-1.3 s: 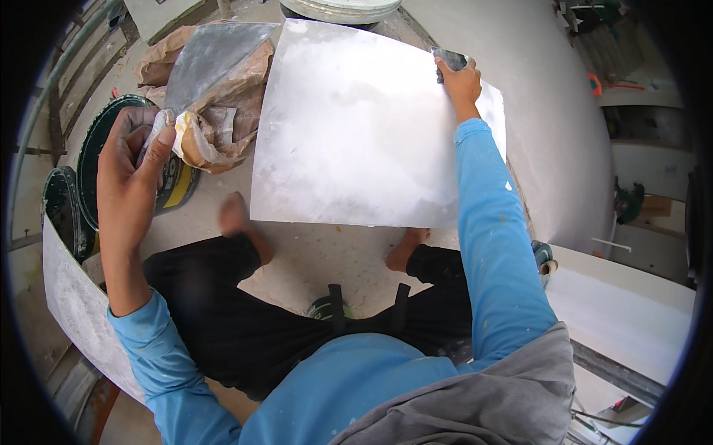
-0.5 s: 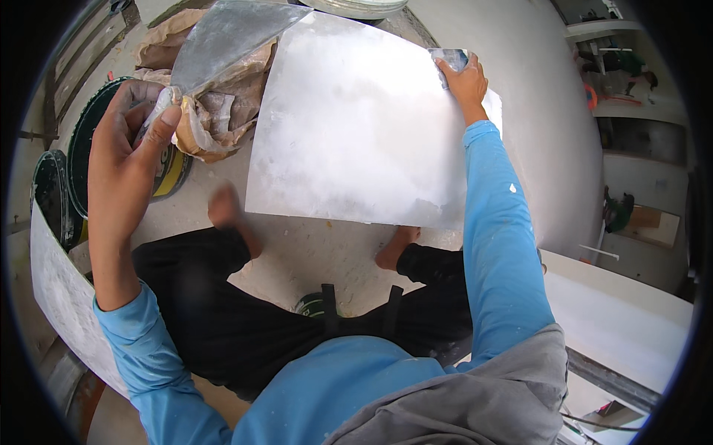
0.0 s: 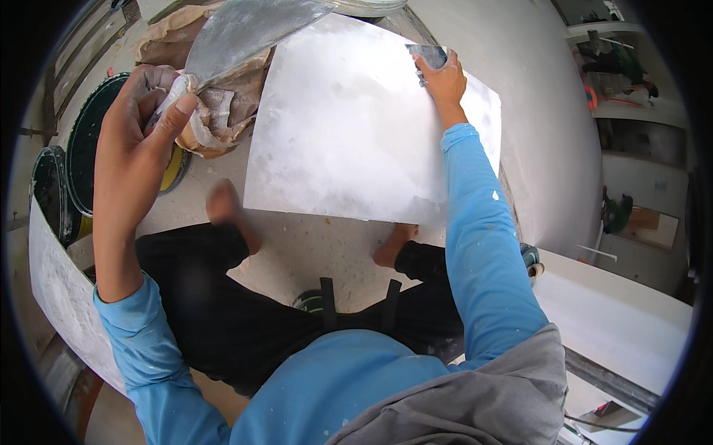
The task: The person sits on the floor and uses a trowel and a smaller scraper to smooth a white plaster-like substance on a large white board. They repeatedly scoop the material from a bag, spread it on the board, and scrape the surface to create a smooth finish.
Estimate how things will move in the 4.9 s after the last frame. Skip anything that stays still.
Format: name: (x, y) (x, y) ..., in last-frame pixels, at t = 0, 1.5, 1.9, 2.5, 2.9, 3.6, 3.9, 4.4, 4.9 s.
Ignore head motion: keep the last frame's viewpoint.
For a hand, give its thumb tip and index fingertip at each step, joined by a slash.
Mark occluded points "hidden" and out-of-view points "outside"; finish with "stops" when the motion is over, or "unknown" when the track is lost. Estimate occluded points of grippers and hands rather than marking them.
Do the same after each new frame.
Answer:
wide metal putty knife with handle: (225, 47) (202, 48) (214, 42) (227, 35) (221, 38) (188, 62) (187, 62) (204, 60) (212, 57)
small rectangular metal scraper: (427, 60) (353, 38) (307, 52) (287, 86) (336, 82) (288, 242) (441, 170) (469, 178) (437, 173)
left hand: (188, 91)/(175, 75) (175, 103)/(164, 92) (190, 92)/(176, 82) (203, 80)/(188, 72) (201, 81)/(184, 72) (184, 99)/(172, 91) (174, 109)/(165, 95) (193, 103)/(180, 86) (198, 100)/(186, 86)
right hand: (413, 58)/(450, 51) (340, 39)/(385, 22) (297, 67)/(325, 24) (281, 109)/(297, 54) (320, 96)/(356, 56) (292, 249)/(277, 208) (432, 175)/(468, 155) (456, 175)/(490, 178) (430, 174)/(469, 168)

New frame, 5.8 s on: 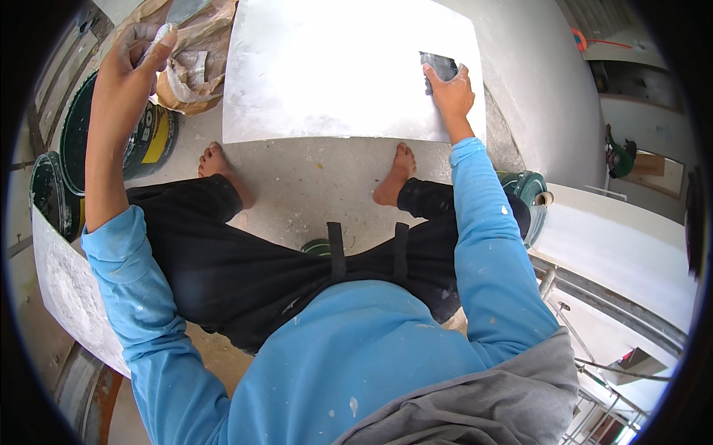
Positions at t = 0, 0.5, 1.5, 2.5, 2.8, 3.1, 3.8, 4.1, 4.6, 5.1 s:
wide metal putty knife with handle: (185, 9) (175, 16) (169, 17) (173, 23) (174, 25) (179, 7) outside outside outside (204, 7)
small rectangular metal scraper: (439, 69) (384, 78) (473, 105) (334, 117) (397, 110) (489, 115) (413, 26) (304, 26) (279, 131) (346, 200)
left hand: (174, 37)/(161, 40) (171, 32)/(159, 41) (159, 40)/(149, 36) (167, 40)/(155, 38) (165, 45)/(159, 46) (156, 48)/(152, 46) (177, 34)/(169, 33) (177, 33)/(167, 36) (187, 33)/(173, 37) (187, 47)/(169, 42)
right hand: (426, 71)/(466, 69) (370, 87)/(409, 59) (457, 102)/(492, 106) (314, 131)/(358, 93) (383, 110)/(429, 96) (481, 107)/(510, 133) (397, 26)/(439, 24) (294, 40)/(330, 6) (290, 155)/(284, 103) (349, 205)/(344, 189)

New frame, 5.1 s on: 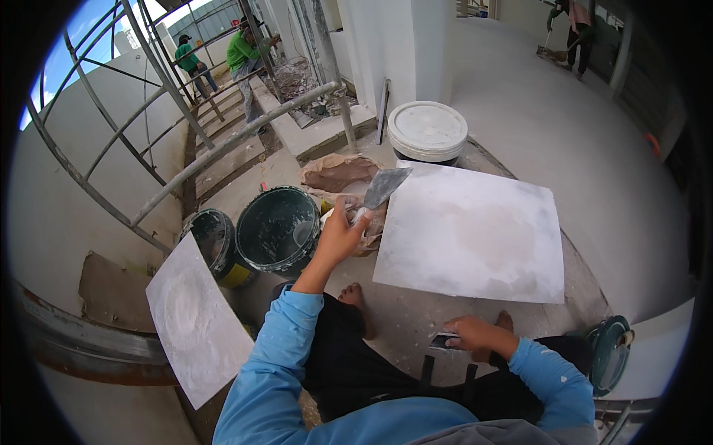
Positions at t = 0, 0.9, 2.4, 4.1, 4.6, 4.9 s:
wide metal putty knife with handle: (380, 190) (436, 201) (518, 256) (379, 177) (368, 182) (365, 184)
small rectangular metal scraper: (447, 342) (477, 300) (530, 288) (544, 259) (432, 290) (512, 280)
left hand: (370, 213)/(357, 203) (427, 236)/(412, 234) (505, 279)/(500, 268) (376, 202)/(364, 201) (370, 209)/(356, 207) (368, 211)/(352, 208)
right hand: (448, 345)/(447, 333) (489, 300)/(481, 291) (540, 287)/(542, 281) (544, 262)/(570, 264) (430, 300)/(438, 265) (510, 280)/(531, 255)

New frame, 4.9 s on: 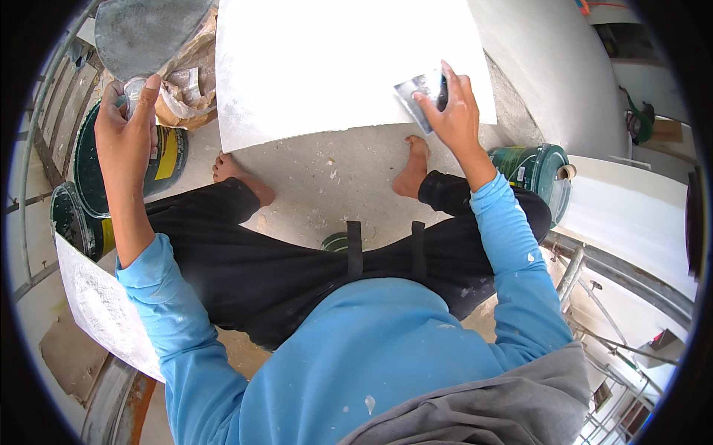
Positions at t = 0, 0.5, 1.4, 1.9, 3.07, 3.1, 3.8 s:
wide metal putty knife with handle: (145, 41) (141, 38) (142, 37) (154, 34) (162, 36) (161, 37) (155, 38)
small rectangular metal scraper: (421, 96) (414, 85) (492, 100) (379, 35) (446, 11) (437, 7) (304, 194)
left hand: (157, 75)/(144, 84) (159, 70)/(144, 79) (160, 71)/(142, 82) (169, 71)/(154, 80) stops
right hand: (418, 96)/(445, 63) (401, 83)/(445, 67) (487, 94)/(522, 102) (367, 37)/(408, 18) (436, 10)/(472, 18) (425, 3)/(464, 8) (316, 203)/(278, 174)

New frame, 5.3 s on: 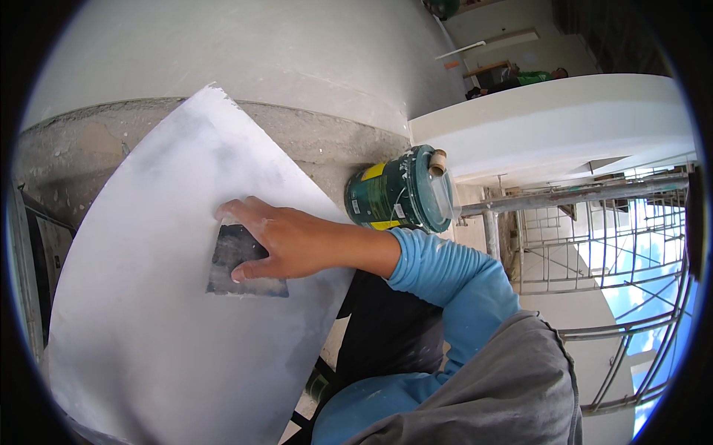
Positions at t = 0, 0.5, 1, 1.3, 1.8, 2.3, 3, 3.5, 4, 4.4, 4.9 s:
wide metal putty knife with handle: hidden hidden hidden hidden (122, 415) (112, 433) hidden hidden hidden hidden hidden
small rectangular metal scraper: (242, 263) (242, 267) (240, 268) (239, 267) (231, 266) (223, 261) (338, 309) (318, 277) (312, 183) (254, 116) (104, 210)
left hand: outside outside outside outside (156, 439)/(131, 425) (154, 444)/(136, 429) outside unknown
right hand: (242, 280)/(226, 219) (247, 289)/(222, 225) (250, 297)/(220, 224) (250, 295)/(220, 221) (242, 289)/(214, 219) (235, 282)/(211, 214) (344, 337)/(333, 220) (318, 301)/(308, 206) (308, 190)/(327, 136) (239, 123)/(283, 93) (100, 211)/(118, 135)

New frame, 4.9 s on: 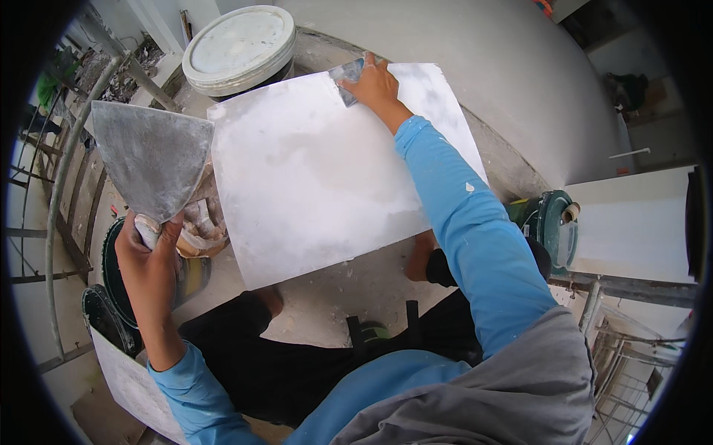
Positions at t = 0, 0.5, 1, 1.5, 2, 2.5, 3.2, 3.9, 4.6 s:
wide metal putty knife with handle: (153, 167) (147, 185) (148, 186) (146, 194) (147, 192) (147, 179) (138, 164) (125, 173) (136, 178)
small rectangular metal scraper: (350, 81) (357, 77) (365, 71) (362, 72) (359, 76) (347, 83) (300, 85) (418, 90) (267, 173)
left hand: (177, 212)/(167, 210) (172, 227)/(162, 222) (172, 232)/(161, 224) (168, 241)/(159, 230) (168, 229)/(159, 226) (172, 227)/(162, 221) (165, 220)/(158, 213) (152, 224)/(143, 218) (149, 210)/(142, 204)
right hand: (350, 78)/(380, 57) (353, 73)/(376, 54) (354, 68)/(375, 48) (350, 69)/(369, 47) (347, 72)/(367, 50) (337, 80)/(359, 55) (292, 88)/(314, 62) (398, 82)/(428, 74) (258, 183)/(264, 144)

